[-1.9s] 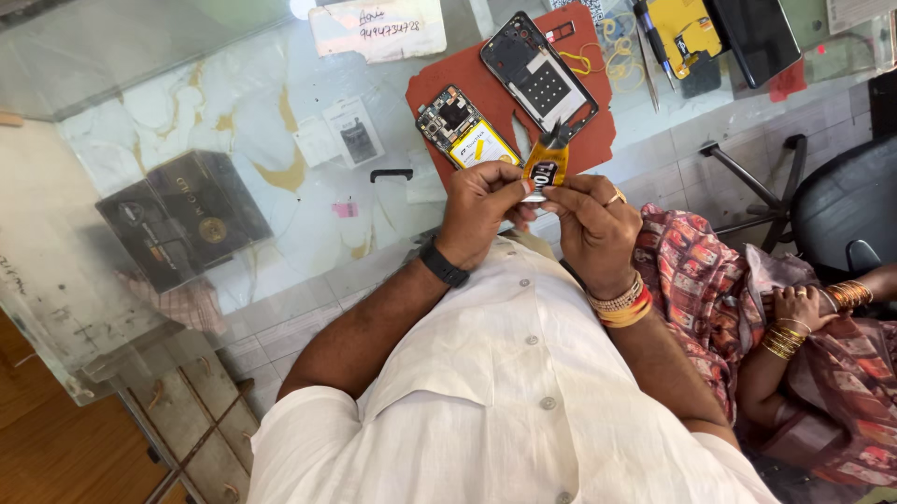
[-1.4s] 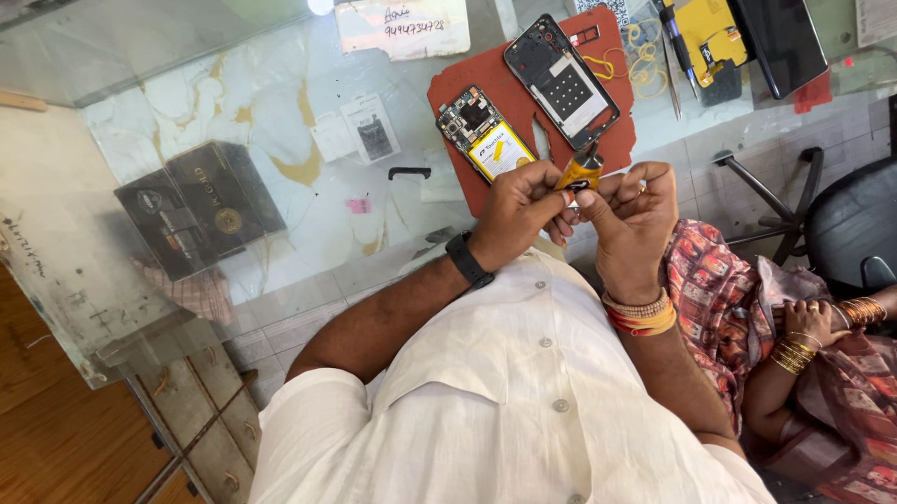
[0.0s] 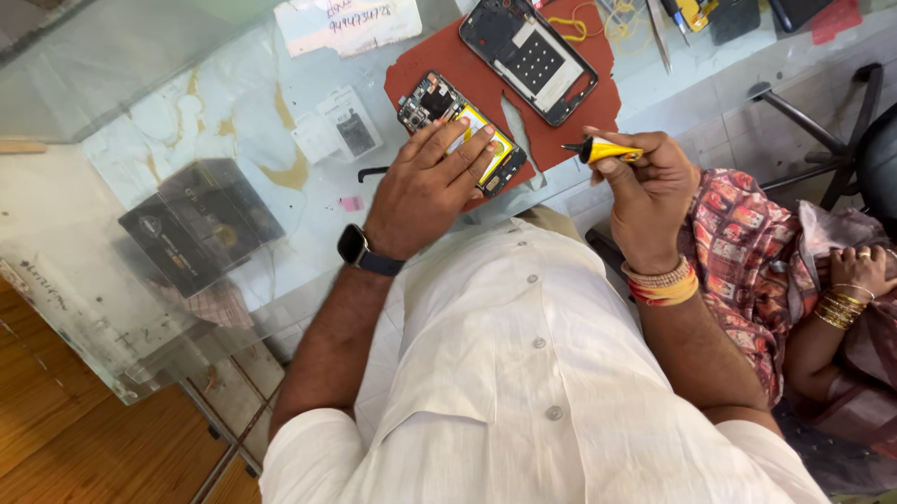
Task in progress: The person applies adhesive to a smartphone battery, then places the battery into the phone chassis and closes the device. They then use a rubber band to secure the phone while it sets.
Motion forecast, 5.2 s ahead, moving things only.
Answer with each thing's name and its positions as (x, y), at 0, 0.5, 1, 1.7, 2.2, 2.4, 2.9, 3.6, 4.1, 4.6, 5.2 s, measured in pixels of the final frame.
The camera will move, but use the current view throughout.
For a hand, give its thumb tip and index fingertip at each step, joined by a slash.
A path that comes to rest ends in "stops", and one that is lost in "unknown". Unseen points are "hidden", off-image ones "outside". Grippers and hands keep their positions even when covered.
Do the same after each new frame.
yellow adhesive tube: (608, 151) (558, 142) (536, 143) (525, 145) (518, 148) (519, 148) (516, 146) (510, 149) (568, 153) (558, 214) (485, 197)
left hand: (478, 191)/(493, 147) (469, 169)/(493, 145) (464, 169)/(484, 145) (459, 170)/(477, 148) (462, 170)/(478, 148) (461, 171)/(478, 147) (461, 169)/(480, 147) (459, 174)/(480, 148) (468, 195)/(483, 149) (462, 170)/(485, 158) (462, 148)/(474, 151)
right hand: (604, 152)/(610, 140) (556, 142)/(558, 126) (539, 143)/(542, 133) (528, 146)/(531, 136) (526, 145)/(523, 137) (528, 143)/(525, 140) (536, 146)/(519, 137) (535, 153)/(513, 139) (561, 155)/(567, 146) (551, 218)/(550, 206) (484, 198)/(491, 191)

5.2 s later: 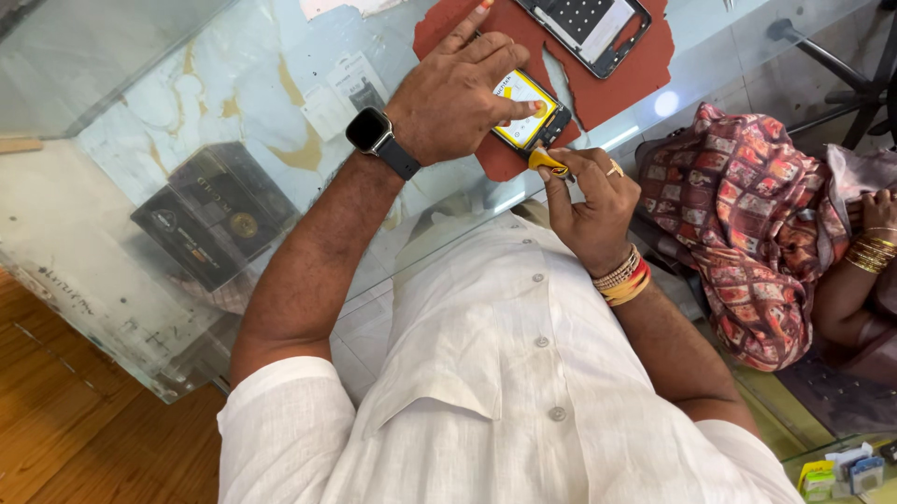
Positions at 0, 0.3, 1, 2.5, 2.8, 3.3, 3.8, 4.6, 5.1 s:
yellow adhesive tube: (548, 164) (540, 158) (528, 161) (529, 168) (526, 170) (563, 166) (605, 173) (556, 157) (548, 149)
left hand: (513, 110)/(526, 112) (506, 107)/(523, 109) (514, 109)/(523, 108) (508, 113)/(518, 112) (508, 115)/(516, 116) (500, 125)/(513, 114) (505, 166)/(521, 121) (503, 188)/(518, 118) (505, 191)/(515, 115)
right hand: (545, 165)/(556, 156) (539, 159)/(550, 153) (532, 165)/(535, 152) (544, 176)/(536, 163) (533, 174)/(532, 162) (560, 168)/(569, 159) (600, 173)/(609, 164) (556, 159)/(563, 153) (551, 153)/(561, 146)

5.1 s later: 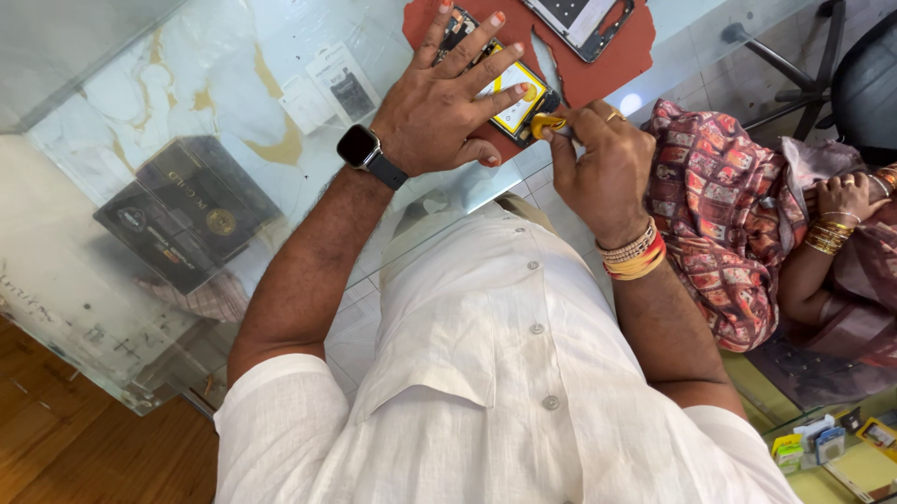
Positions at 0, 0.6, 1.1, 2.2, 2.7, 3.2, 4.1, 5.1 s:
yellow adhesive tube: (548, 125) (553, 122) (544, 120) (568, 115) (562, 115) (546, 134) (543, 151) (856, 31)
left hand: (504, 170)/(512, 93) (503, 172)/(511, 97) (496, 170)/(516, 101) (502, 173)/(519, 102) (501, 175)/(517, 103) (501, 172)/(520, 103) (505, 174)/(536, 102) (589, 145)/(568, 88)
right hand: (551, 129)/(561, 120) (552, 123)/(569, 134) (549, 126)/(561, 123) (568, 110)/(582, 127) (560, 115)/(580, 122) (546, 148)/(553, 135) (541, 163)/(548, 148) (862, 35)/(872, 25)

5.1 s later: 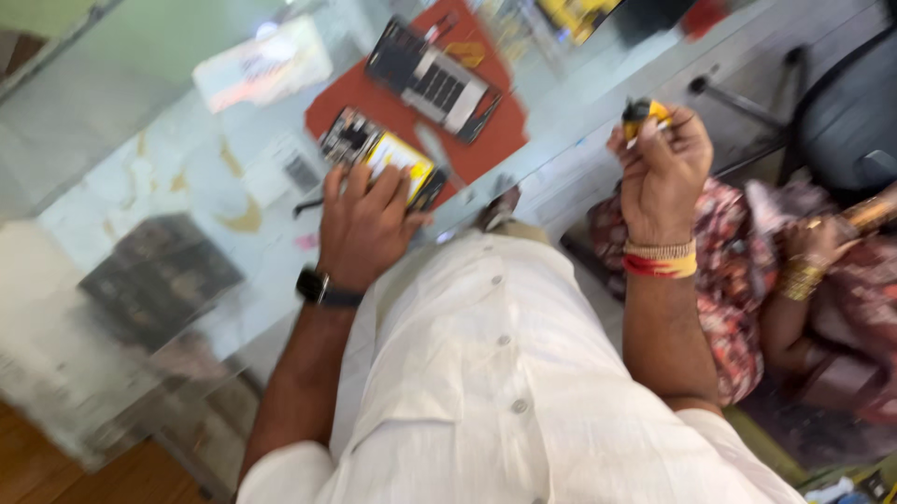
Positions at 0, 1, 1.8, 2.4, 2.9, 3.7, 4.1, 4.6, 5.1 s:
left hand: (432, 220)/(407, 174) (410, 222)/(373, 183) (398, 236)/(357, 192) (393, 224)/(365, 182) (385, 221)/(337, 173) (375, 216)/(301, 168) (300, 231)/(301, 241) (368, 244)/(340, 218) (378, 222)/(353, 210)
right hand: (650, 118)/(658, 110) (577, 26)/(580, 23) (499, 211)/(500, 212) (402, 219)/(396, 187) (393, 232)/(377, 185) (381, 236)/(371, 191) (385, 235)/(370, 189) (356, 219)/(352, 160) (344, 197)/(337, 151)

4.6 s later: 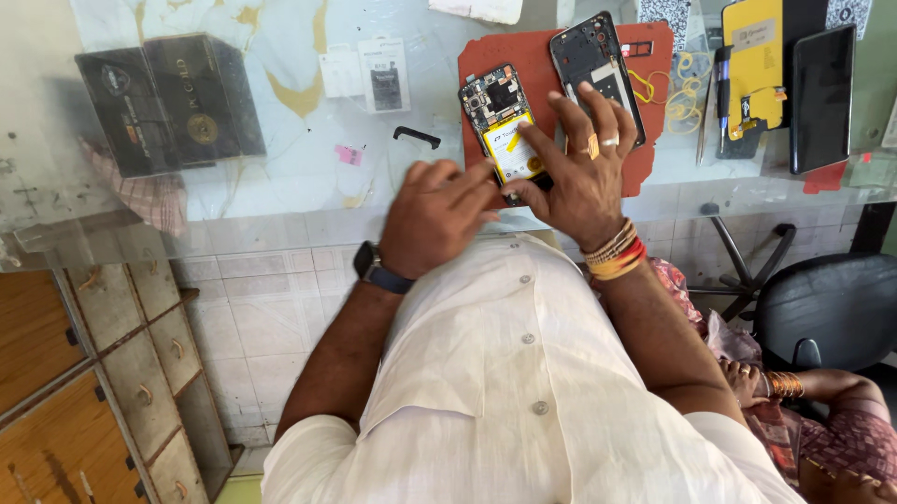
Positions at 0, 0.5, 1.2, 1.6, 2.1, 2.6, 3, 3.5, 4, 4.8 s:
left hand: (495, 216)/(491, 178) (511, 200)/(498, 175) (507, 217)/(491, 187) (370, 188)/(364, 197) (455, 254)/(450, 260) (541, 250)/(544, 251) (587, 234)/(593, 253) (295, 221)/(357, 225) (503, 81)/(492, 72) (583, 22)/(571, 14)
right hand: (498, 187)/(525, 128) (493, 158)/(512, 110) (484, 185)/(500, 120) (593, 168)/(648, 136) (488, 269)/(491, 255) (557, 259)/(566, 255) (625, 240)/(625, 240) (673, 204)/(689, 203) (576, 117)/(584, 102) (563, 105)/(573, 89)

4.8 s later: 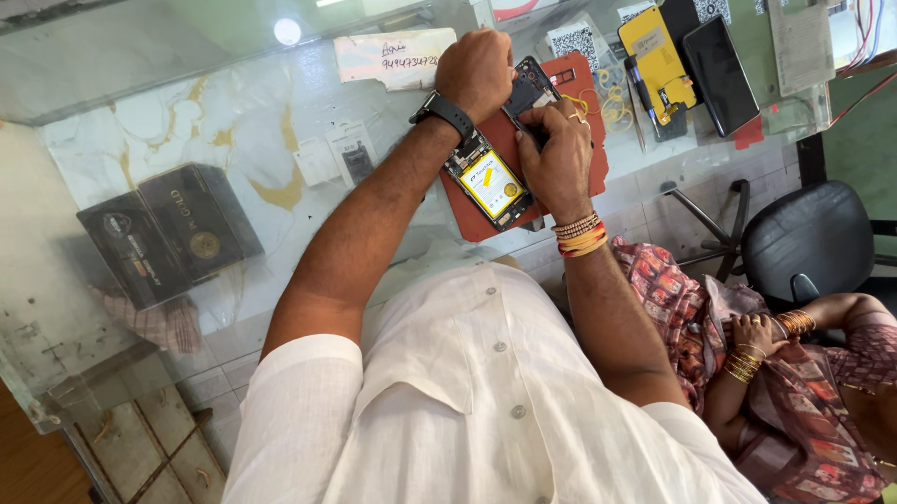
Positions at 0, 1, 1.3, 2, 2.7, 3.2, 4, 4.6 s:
left hand: (515, 69)/(503, 66) (514, 69)/(503, 68) (514, 69)/(502, 68) (518, 71)/(505, 71) (521, 73)/(508, 69) (519, 70)/(506, 65) (513, 66)/(506, 64) (495, 61)/(489, 61)
right hand: (521, 136)/(526, 121) (519, 135)/(519, 120) (518, 134)/(516, 120) (556, 145)/(564, 140) (526, 147)/(531, 135) (523, 144)/(526, 134) (576, 136)/(589, 128) (612, 130)/(616, 129)

